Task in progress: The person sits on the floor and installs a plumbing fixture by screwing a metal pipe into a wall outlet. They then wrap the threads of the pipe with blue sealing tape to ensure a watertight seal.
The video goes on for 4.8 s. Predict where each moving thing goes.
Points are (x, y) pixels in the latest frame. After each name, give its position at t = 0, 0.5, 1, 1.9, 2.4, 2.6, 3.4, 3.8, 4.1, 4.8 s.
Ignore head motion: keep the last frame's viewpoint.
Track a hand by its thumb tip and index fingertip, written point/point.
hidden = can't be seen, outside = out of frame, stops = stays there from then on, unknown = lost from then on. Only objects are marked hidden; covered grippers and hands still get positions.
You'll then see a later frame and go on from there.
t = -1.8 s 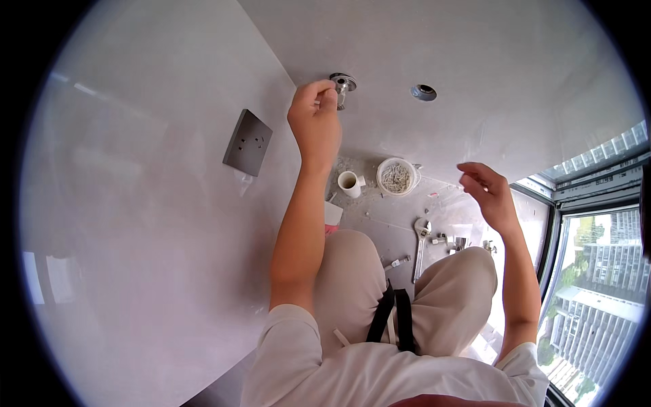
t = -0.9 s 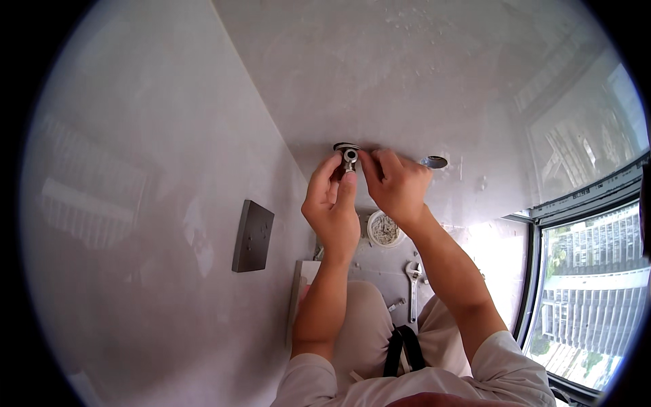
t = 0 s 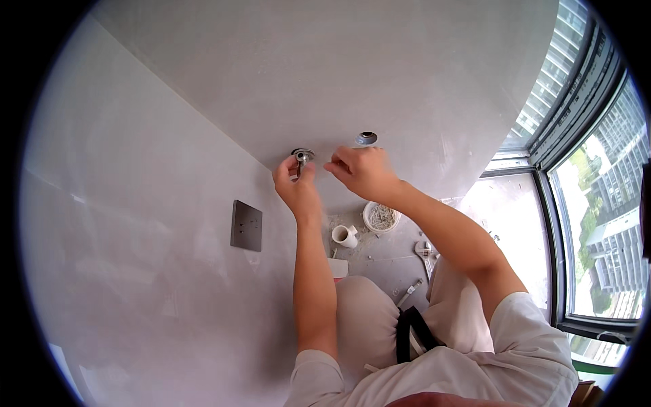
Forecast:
chrome T-shaped double valve with blue end caps: (466, 253) (466, 253) (466, 253) (473, 255) (447, 195) (401, 192) (369, 157) (365, 157) (364, 155) (362, 148)
left hand: (309, 165)/(298, 157) (281, 160)/(272, 164) (268, 154)/(259, 155) (436, 272)/(440, 260) (447, 228)/(425, 184) (394, 204)/(376, 177) (368, 164)/(350, 154) (369, 163)/(352, 157) (371, 166)/(353, 158) (366, 184)/(353, 174)
right hand: (331, 165)/(343, 165) (509, 276)/(508, 280) (482, 250)/(488, 245) (467, 241)/(468, 239) (461, 167)/(451, 169) (411, 175)/(401, 173) (385, 158)/(385, 154) (381, 165)/(385, 153) (382, 166)/(381, 151) (370, 169)/(381, 157)

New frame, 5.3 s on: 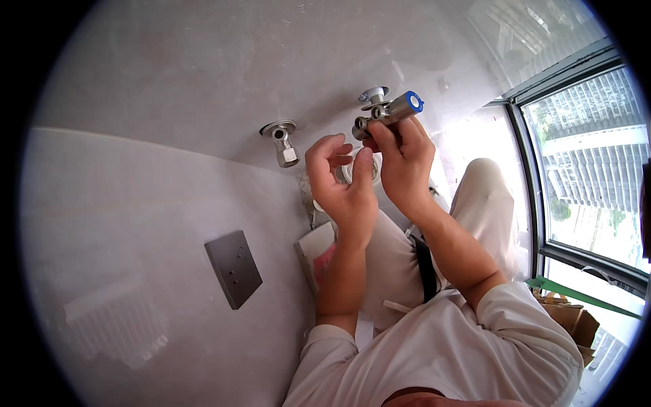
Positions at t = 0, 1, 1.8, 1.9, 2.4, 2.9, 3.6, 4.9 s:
chrome T-shaped double valve with blue end caps: (384, 113) (374, 118) (368, 123) (368, 124) (371, 116) (375, 113) (388, 113) (355, 116)
left hand: (367, 152)/(339, 137) (371, 127)/(341, 108) (371, 133)/(351, 127) (371, 133)/(356, 124) (381, 126)/(377, 122) (385, 125)/(375, 120) (378, 126)/(378, 107) (359, 133)/(342, 132)
right hand: (372, 124)/(376, 131) (385, 119)/(380, 118) (395, 125)/(373, 128) (395, 124)/(372, 128) (378, 130)/(397, 116) (376, 130)/(397, 111) (405, 99)/(405, 116) (347, 127)/(360, 121)

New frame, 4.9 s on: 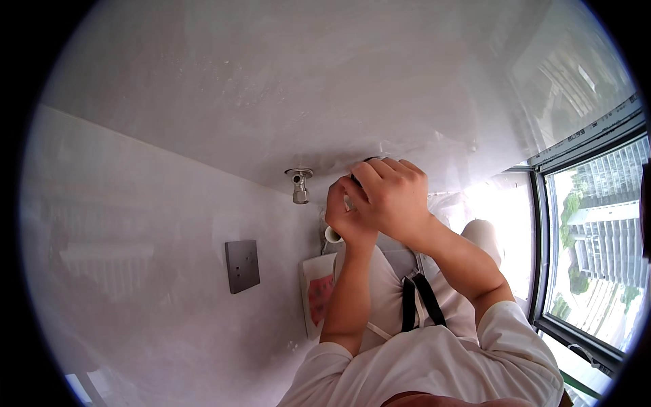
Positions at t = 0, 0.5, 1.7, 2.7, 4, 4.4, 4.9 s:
chrome T-shaped double valve with blue end caps: (364, 173) (380, 177) (376, 175) (377, 179) (371, 166) (378, 171) (373, 173)
left hand: (368, 186)/(355, 182) (379, 186)/(347, 180) (378, 192)/(348, 174) (360, 220)/(354, 212) (357, 172)/(376, 168) (349, 173)/(367, 173) (385, 169)/(357, 166)
right hand: (352, 182)/(363, 180) (380, 173)/(391, 164) (383, 195)/(405, 185) (397, 168)/(367, 169) (357, 164)/(382, 167) (387, 163)/(393, 168) (398, 173)/(398, 174)

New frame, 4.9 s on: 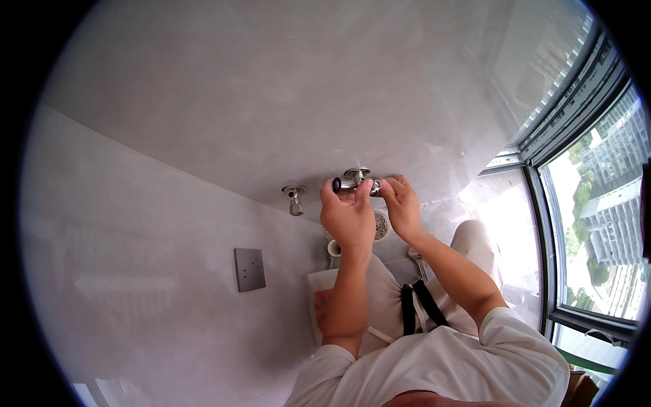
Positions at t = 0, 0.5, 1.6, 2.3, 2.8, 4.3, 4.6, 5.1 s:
chrome T-shaped double valve with blue end caps: (357, 185) (350, 184) (361, 187) (355, 184) (352, 182) (357, 182) (356, 170) (362, 184)
left hand: (365, 180)/(342, 180) (345, 203)/(361, 191) (343, 228)/(347, 226) (336, 201)/(376, 206) (344, 185)/(358, 174) (370, 190)/(348, 188) (336, 197)/(352, 190) (349, 186)/(373, 186)
right hand: (380, 183)/(382, 185) (349, 190)/(373, 191) (375, 178)/(356, 198) (368, 185)/(356, 211) (349, 179)/(365, 179) (387, 196)/(393, 185) (341, 180)/(355, 175) (368, 173)/(375, 168)

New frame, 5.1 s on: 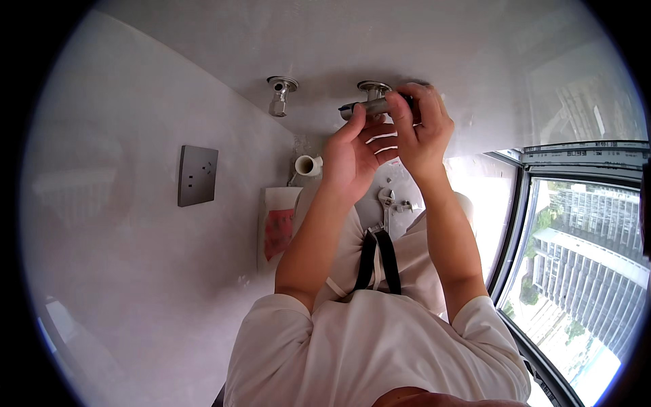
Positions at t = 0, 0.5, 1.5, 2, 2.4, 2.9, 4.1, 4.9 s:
chrome T-shaped double valve with blue end caps: (374, 106) (369, 108) (360, 101) (365, 98) (360, 104) (359, 100) (363, 103) (365, 102)
left hand: (356, 102)/(383, 113) (372, 98)/(369, 112) (339, 118)/(337, 121) (346, 85)/(364, 101) (378, 96)/(364, 99) (374, 113)/(354, 101) (376, 96)/(353, 93) (326, 97)/(356, 96)
right hand: (388, 96)/(399, 94) (426, 135)/(422, 124) (407, 145)/(406, 149) (398, 147)/(399, 149) (399, 147)/(399, 148) (399, 147)/(399, 146) (401, 151)/(403, 152) (381, 130)/(387, 106)

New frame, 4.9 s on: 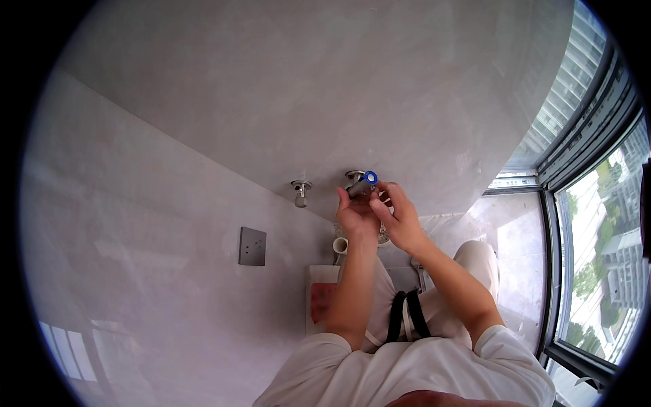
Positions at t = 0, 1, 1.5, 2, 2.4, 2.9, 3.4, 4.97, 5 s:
chrome T-shaped double valve with blue end caps: (362, 184) (355, 183) (360, 185) (359, 187) (356, 184) (359, 185) (358, 185) (344, 184) (340, 185)
left hand: (337, 187)/(358, 182) (325, 181)/(336, 182) (348, 178)/(338, 176) (333, 187)/(335, 184) (350, 191)/(348, 189) (330, 180)/(335, 183) (354, 184)/(341, 178) (355, 192)/(348, 183) (354, 191)/(347, 181)
right hand: (373, 202)/(376, 183) (367, 182)/(369, 184) (370, 212)/(373, 204) (374, 192)/(384, 178) (370, 191)/(374, 178) (380, 191)/(383, 186) (380, 193)/(383, 186) (344, 189)/(349, 178) (339, 190)/(341, 179)

